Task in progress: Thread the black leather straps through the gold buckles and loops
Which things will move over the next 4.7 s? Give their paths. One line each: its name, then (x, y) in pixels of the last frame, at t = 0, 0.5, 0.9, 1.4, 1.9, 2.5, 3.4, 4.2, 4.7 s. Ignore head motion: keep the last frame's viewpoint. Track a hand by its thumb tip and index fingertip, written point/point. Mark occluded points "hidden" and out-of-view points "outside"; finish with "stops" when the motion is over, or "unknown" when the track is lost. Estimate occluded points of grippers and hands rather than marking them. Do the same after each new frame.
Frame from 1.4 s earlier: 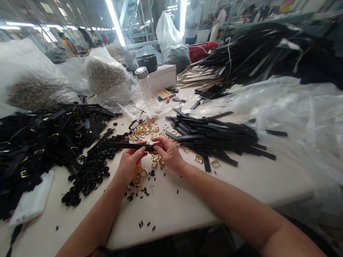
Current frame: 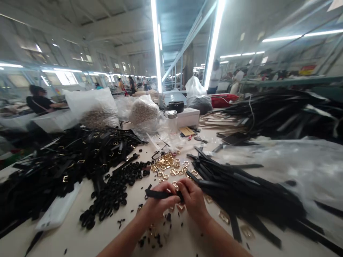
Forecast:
black leather strap with gold buckle: (164, 195) (171, 199) (160, 192) (158, 189) (156, 190) (157, 188) (160, 185) (163, 179) (142, 168)
left hand: (178, 200)/(175, 196) (185, 209)/(177, 202) (174, 193)/(175, 197) (168, 190)/(168, 194) (169, 194)/(167, 199) (167, 187)/(166, 186) (173, 190)/(172, 186) (173, 186)/(173, 184) (146, 165)/(144, 167)
right hand: (178, 183)/(177, 189) (180, 181)/(179, 185) (175, 186)/(173, 187) (170, 195)/(170, 189) (172, 193)/(172, 195) (175, 194)/(176, 196) (177, 193)/(179, 195) (174, 188)/(177, 194) (181, 183)/(180, 178)

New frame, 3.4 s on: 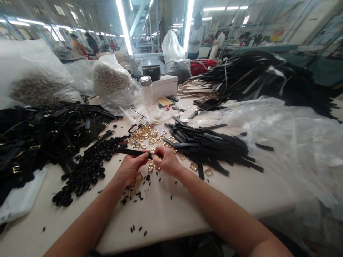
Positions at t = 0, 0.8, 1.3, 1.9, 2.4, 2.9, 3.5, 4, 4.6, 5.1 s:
black leather strap with gold buckle: (137, 153) (139, 148) (115, 141) hidden hidden hidden hidden hidden hidden hidden
black leather strap: hidden hidden hidden hidden (173, 142) (162, 151) (145, 153) (139, 152) stops
left hand: (150, 155)/(149, 152) (149, 151)/(150, 150) (118, 137)/(117, 140) (47, 137)/(52, 135) (110, 146)/(105, 138) (129, 152)/(128, 143) (125, 151)/(125, 148) (126, 151)/(125, 157) (121, 150)/(120, 160) (91, 142)/(90, 142)
right hand: (154, 157)/(156, 158) (150, 153)/(154, 157) (157, 148)/(157, 144) (174, 136)/(168, 134) (170, 144)/(172, 144) (159, 152)/(159, 150) (153, 157)/(154, 152) (154, 154)/(159, 161) (152, 156)/(151, 155) (153, 154)/(154, 157)

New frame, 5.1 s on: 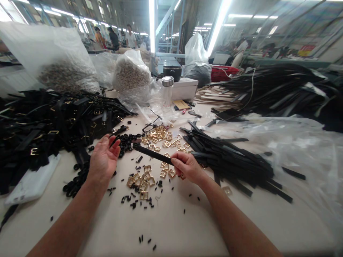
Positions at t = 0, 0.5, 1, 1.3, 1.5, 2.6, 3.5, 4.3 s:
black leather strap: (154, 154) (157, 157) (159, 153) (159, 152) (160, 150) (164, 165) (163, 163) (166, 167)
left hand: (109, 137)/(108, 137) (141, 151)/(140, 149) (135, 149)/(135, 142) (134, 148)/(133, 141) (135, 149)/(134, 142) (162, 168)/(157, 168) (153, 166)/(149, 165) (160, 169)/(162, 166)
right hand: (171, 160)/(170, 164) (171, 160)/(169, 164) (182, 146)/(176, 146) (186, 144)/(178, 144) (187, 146)/(180, 142) (165, 163)/(159, 152) (164, 167)/(163, 159) (163, 166)/(165, 169)

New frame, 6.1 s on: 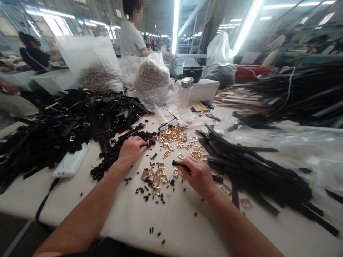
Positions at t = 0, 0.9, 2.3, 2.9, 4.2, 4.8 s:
black leather strap: (186, 168) (185, 166) (183, 175) (183, 169) (181, 162) (185, 158)
small black loop: hidden (168, 160) (170, 173) (175, 165) hidden hidden
left hand: (146, 147)/(146, 146) (173, 166)/(166, 162) (170, 173)/(166, 170) (174, 165)/(171, 163) (164, 152)/(162, 149) (179, 176)/(180, 176)
right hand: (178, 165)/(179, 166) (178, 164)/(179, 165) (172, 175)/(172, 175) (175, 168)/(175, 164) (179, 163)/(179, 161) (183, 159)/(184, 158)

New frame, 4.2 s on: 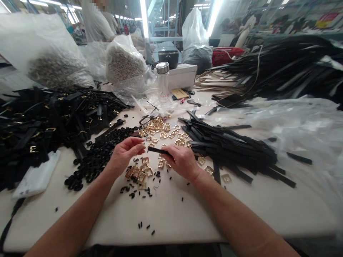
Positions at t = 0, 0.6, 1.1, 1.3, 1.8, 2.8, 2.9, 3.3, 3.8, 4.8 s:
black leather strap: (163, 152) (168, 147) (168, 147) (166, 150) (162, 156) (160, 157) (157, 164) (162, 157) stops
left hand: (143, 146)/(142, 143) (164, 167)/(165, 166) (153, 153)/(154, 151) (148, 148)/(146, 145) (149, 150)/(147, 147) (149, 149)/(145, 148) (149, 148)/(145, 146) (148, 151)/(145, 151) (147, 151)/(149, 148) (151, 154)/(149, 150)
right hand: (161, 154)/(161, 152) (166, 149)/(167, 148) (166, 149)/(166, 149) (165, 152)/(165, 154) (161, 157)/(162, 159) (161, 156)/(163, 161) (157, 162)/(160, 167) (160, 154)/(165, 161) (162, 151)/(165, 159) (161, 155)/(160, 159)

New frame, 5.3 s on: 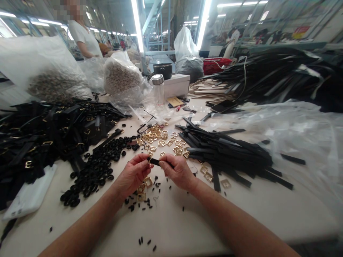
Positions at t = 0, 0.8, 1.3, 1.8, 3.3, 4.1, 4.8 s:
black leather strap: (161, 163) (158, 166) (158, 166) (157, 165) stops
gold buckle: (150, 163) (154, 168) (155, 165) (157, 164) (156, 168) (157, 169) (158, 164)
left hand: (150, 162)/(148, 158) (153, 165)/(152, 164) (153, 165)/(152, 165) (154, 166)/(154, 166) (155, 166)/(153, 167) (155, 171)/(153, 163) (155, 166)/(153, 164)
right hand: (159, 163)/(159, 167) (156, 169)/(160, 176) (156, 171)/(159, 174) (155, 168)/(161, 174) (158, 174)/(161, 178) (157, 165)/(163, 180) (157, 168)/(163, 174)

